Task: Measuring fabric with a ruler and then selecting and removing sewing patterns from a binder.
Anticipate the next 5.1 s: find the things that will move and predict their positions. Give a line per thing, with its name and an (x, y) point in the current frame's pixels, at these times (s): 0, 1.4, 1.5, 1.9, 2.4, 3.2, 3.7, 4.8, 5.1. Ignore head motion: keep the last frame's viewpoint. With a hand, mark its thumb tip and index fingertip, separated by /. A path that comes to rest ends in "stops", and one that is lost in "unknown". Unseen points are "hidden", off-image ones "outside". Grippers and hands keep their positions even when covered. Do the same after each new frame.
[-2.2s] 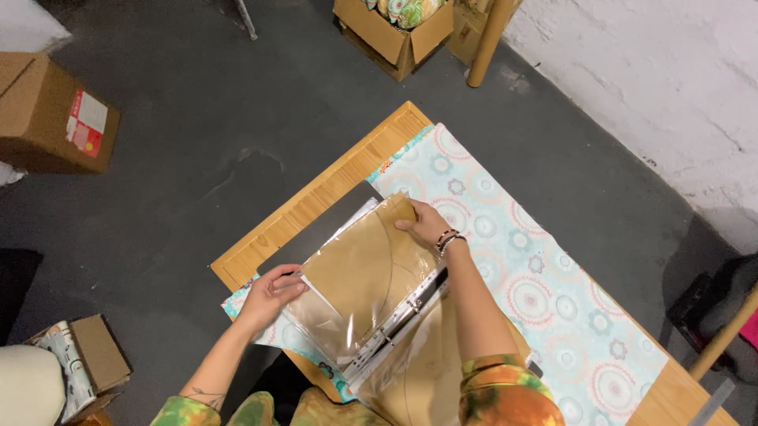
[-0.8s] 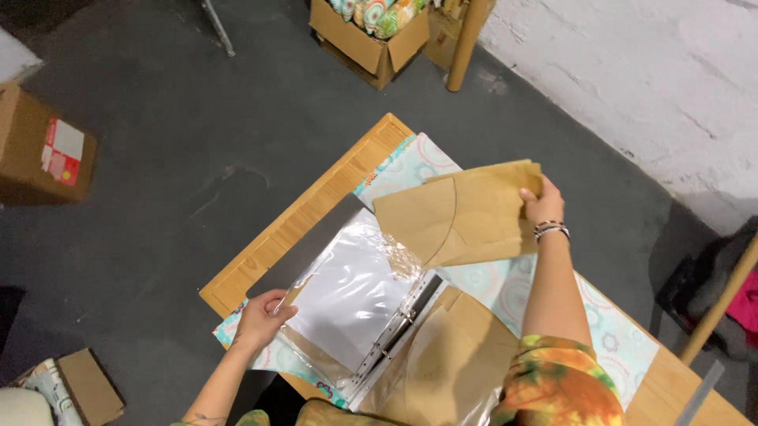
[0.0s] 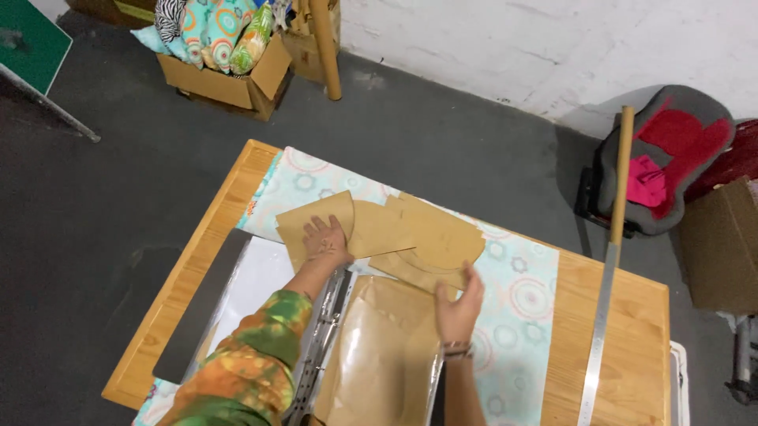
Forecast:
thick bunch of brown paper patterns: (403, 239) (419, 239) (419, 239) (419, 239) (419, 239) (419, 239) (419, 239) (340, 265) (348, 257)
fan-shaped brown paper pattern: (315, 228) (341, 358) (345, 363) (338, 367) (319, 410) (320, 386) (301, 365) hidden hidden
wedge-shaped brown paper pattern: (377, 230) (377, 230) (377, 230) (377, 230) (377, 230) (377, 230) (377, 230) (359, 260) (367, 249)
rounded brown paper pattern: (442, 240) (442, 240) (442, 240) (442, 240) (442, 240) (442, 240) (442, 240) (442, 240) (426, 230)
left hand: (354, 262)/(329, 215) (304, 399)/(293, 353) (309, 401)/(306, 359) (344, 411)/(348, 389) (291, 404)/(294, 373) (297, 380)/(307, 367) (293, 357)/(296, 346) (336, 253)/(336, 253) (358, 242)/(352, 243)
right hand: (440, 283)/(466, 263) (415, 397)/(450, 363) (418, 396)/(440, 365) (398, 403)/(413, 382) (410, 384)/(433, 363) (357, 373)/(360, 358) (356, 340)/(355, 332) (400, 253)/(398, 243) (428, 248)/(442, 215)

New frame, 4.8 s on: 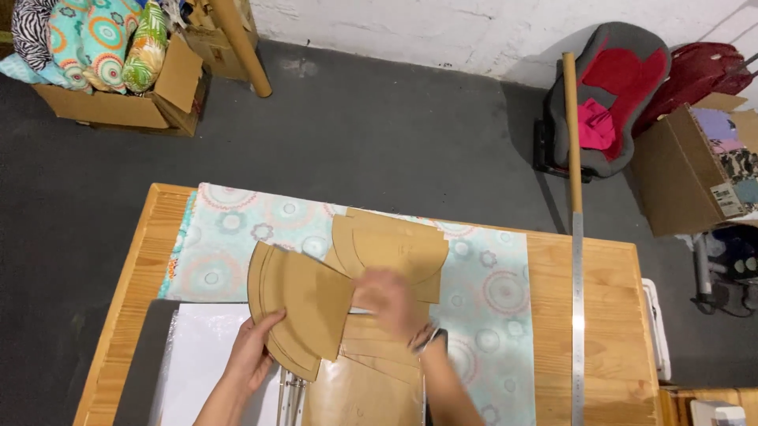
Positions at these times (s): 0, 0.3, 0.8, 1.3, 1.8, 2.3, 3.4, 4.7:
thick bunch of brown paper patterns: (298, 308) (305, 298) (246, 302) (281, 341) (261, 375) (215, 389) (207, 409) (189, 404)
rounded brown paper pattern: (397, 248) (386, 247) (378, 255) (289, 326) (264, 373) hidden hidden hidden
tapered brown paper pattern: hidden hidden hidden (387, 256) (386, 254) (387, 277) (198, 408) (189, 400)
left hand: (284, 311)/(287, 307) (305, 299)/(302, 293) (242, 316)/(250, 300) (207, 335)/(273, 321) (237, 390)/(239, 373) (246, 387)/(208, 357) outside/(185, 412) outside/(204, 404)
right hand: (358, 295)/(353, 282) (392, 267)/(400, 226) (401, 258)/(404, 244) (320, 324)/(328, 292) (412, 270)/(453, 245) (439, 311)/(450, 322) (269, 420)/(290, 404) (428, 280)/(439, 272)

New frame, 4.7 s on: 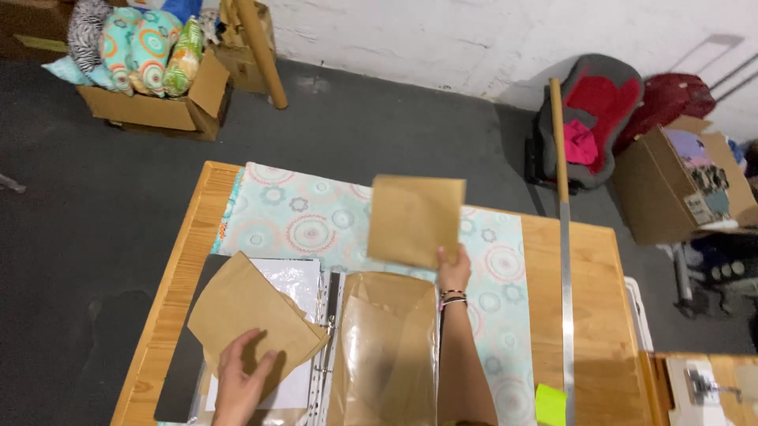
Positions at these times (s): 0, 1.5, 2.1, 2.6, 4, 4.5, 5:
thick bunch of brown paper patterns: (252, 325) (267, 325) (262, 327) (71, 307) (182, 306) (263, 352) (260, 350)
square folded brown paper pattern: (416, 221) (301, 311) (289, 317) hidden hidden hidden hidden
clear plastic sleeve with white sheet: (272, 337) (272, 337) (272, 337) (259, 351) hidden hidden hidden
left hand: (276, 352)/(261, 329) (214, 339)/(219, 345) (253, 345)/(245, 336) (88, 346)/(69, 333) (182, 350)/(180, 322) (239, 373)/(235, 362) (331, 403)/(311, 363)
right hand: (441, 247)/(450, 243) (269, 270)/(261, 268) (289, 339)/(303, 292) (307, 310)/(315, 285) (442, 376)/(439, 373) (388, 303)/(390, 299) (392, 306)/(390, 295)

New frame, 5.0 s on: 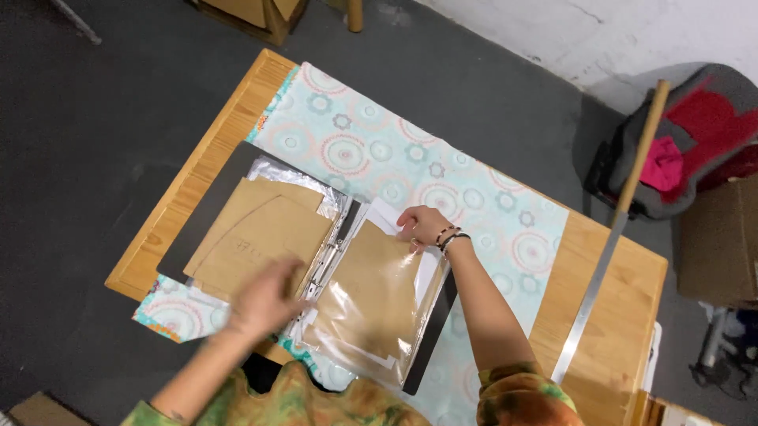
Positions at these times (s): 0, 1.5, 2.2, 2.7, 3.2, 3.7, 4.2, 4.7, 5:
thin bunch of brown paper patterns: (370, 290) (369, 243) (378, 272) (399, 260) (474, 194) (434, 194) (425, 223) (422, 220) (416, 235)
left hand: (308, 309)/(301, 268) (339, 247)/(341, 236) (358, 261)/(355, 258) (363, 247)/(368, 235) (385, 222)/(390, 214) (393, 228)/(385, 225) (383, 217)/(378, 217) stops
right hand: (397, 245)/(399, 234) (519, 233)/(525, 227) (416, 231)/(416, 226) (427, 245)/(432, 219) (506, 195)/(509, 178) (459, 176)/(454, 161) (447, 193)/(434, 179) (440, 197)/(431, 182) (434, 207)/(430, 196)

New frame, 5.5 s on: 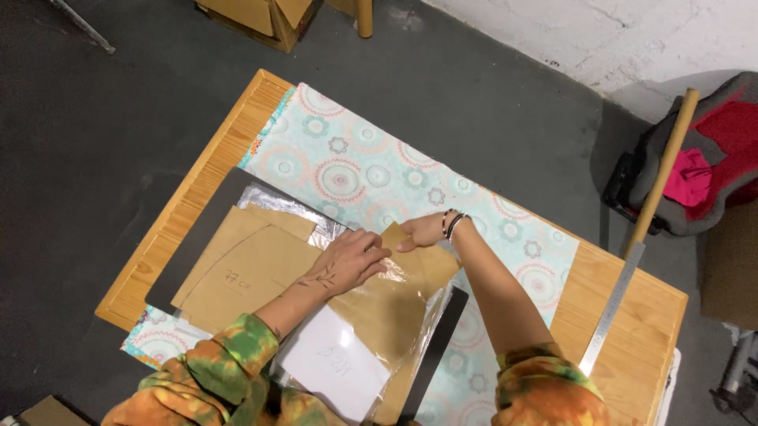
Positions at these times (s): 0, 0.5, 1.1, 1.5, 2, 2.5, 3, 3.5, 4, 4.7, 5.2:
thick bunch of brown paper patterns: (245, 269) (245, 269) (245, 269) (245, 269) (265, 276) (255, 287) (269, 278) (244, 282) outside (272, 325) (297, 244)
thin bunch of brown paper patterns: (397, 290) (362, 329) (348, 365) (327, 357) (318, 353) (318, 353) (320, 352) (309, 362) hidden hidden hidden
clear plastic sleeve with white sheet: hidden hidden hidden hidden hidden hidden hidden hidden (224, 288) (222, 269) (222, 269)
clear plastic sleeve with labeled white sheet: (353, 335) (355, 339) (353, 352) (338, 346) (327, 341) (328, 341) (333, 339) (323, 349) hidden hidden hidden
left hand: (387, 269)/(382, 256) (388, 266)/(385, 264) (383, 272)/(381, 253) (282, 276)/(261, 255) (238, 297)/(208, 268) (227, 314)/(228, 295) (248, 302)/(237, 274) (203, 300)/(207, 284) outside (222, 310)/(248, 278) (258, 216)/(279, 197)
right hand: (398, 244)/(405, 236) (386, 255)/(378, 253) (376, 276)/(364, 268) (367, 273)/(362, 270) (362, 285)/(358, 266) (367, 290)/(370, 274) (376, 295)/(382, 278) (361, 293)/(362, 278) (209, 192)/(227, 161) (308, 312)/(302, 268) (332, 244)/(331, 221)

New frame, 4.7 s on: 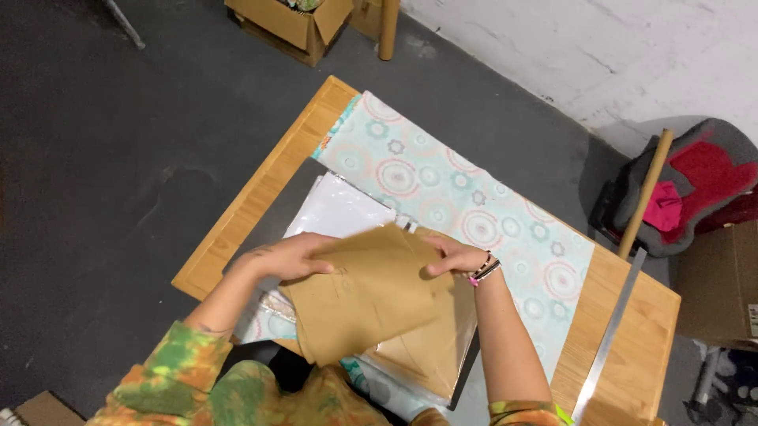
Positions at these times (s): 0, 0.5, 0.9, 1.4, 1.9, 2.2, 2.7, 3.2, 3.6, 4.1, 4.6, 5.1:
thick bunch of brown paper patterns: (367, 290) (377, 225) (389, 223) (369, 232) (407, 191) (412, 178) (385, 181) (380, 185) (398, 197) (382, 200) (366, 195) (359, 199)
clear plastic sleeve with white sheet: (326, 237) (326, 237) (326, 237) (326, 237) (326, 237) (334, 241) (336, 229) (333, 233) (345, 218) (344, 217) (345, 222) (336, 221)
left hand: (337, 270)/(353, 246) (358, 195)/(372, 182) (322, 129)/(376, 176) (355, 224)/(356, 209) (332, 157)/(337, 155) (341, 207)/(340, 205) (342, 206)/(349, 203) (347, 218)/(336, 215) (357, 193)/(351, 190) (361, 185)/(351, 189) (359, 183)/(348, 184) (347, 176)/(336, 180)
right hand: (412, 275)/(393, 243) (410, 227)/(405, 208) (416, 196)/(409, 189) (411, 200)/(396, 181) (434, 176)/(433, 165) (436, 159)/(432, 145) (408, 158)/(403, 145) (405, 163)/(399, 151) (414, 173)/(408, 166) (396, 176)/(394, 175) (383, 170)/(384, 167) (375, 168)/(379, 166)

